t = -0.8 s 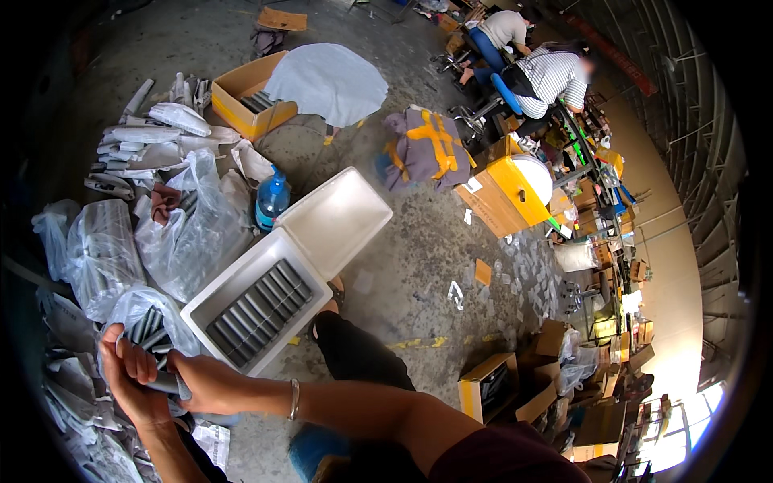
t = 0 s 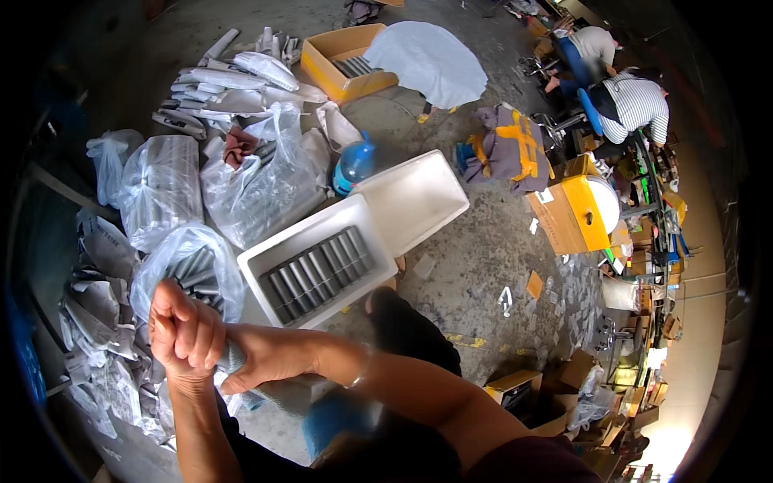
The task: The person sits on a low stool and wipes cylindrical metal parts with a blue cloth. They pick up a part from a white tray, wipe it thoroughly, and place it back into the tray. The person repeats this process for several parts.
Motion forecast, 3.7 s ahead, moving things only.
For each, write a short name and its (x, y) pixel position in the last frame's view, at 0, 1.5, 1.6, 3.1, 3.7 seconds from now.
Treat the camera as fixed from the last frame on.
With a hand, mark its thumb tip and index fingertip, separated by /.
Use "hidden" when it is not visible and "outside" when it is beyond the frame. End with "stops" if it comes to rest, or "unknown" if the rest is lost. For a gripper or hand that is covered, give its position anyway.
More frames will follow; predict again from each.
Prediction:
blue-grey wiping cloth: (248, 372) (236, 366) (235, 365) (227, 349) (225, 337)
left hand: (150, 303)/(176, 307) (140, 305)/(165, 278) (144, 297)/(166, 273) (175, 299)/(184, 291) (178, 281)/(187, 272)
right hand: (226, 392)/(201, 351) (220, 383)/(197, 342) (220, 375)/(203, 334) (220, 365)/(210, 329) (222, 353)/(216, 321)

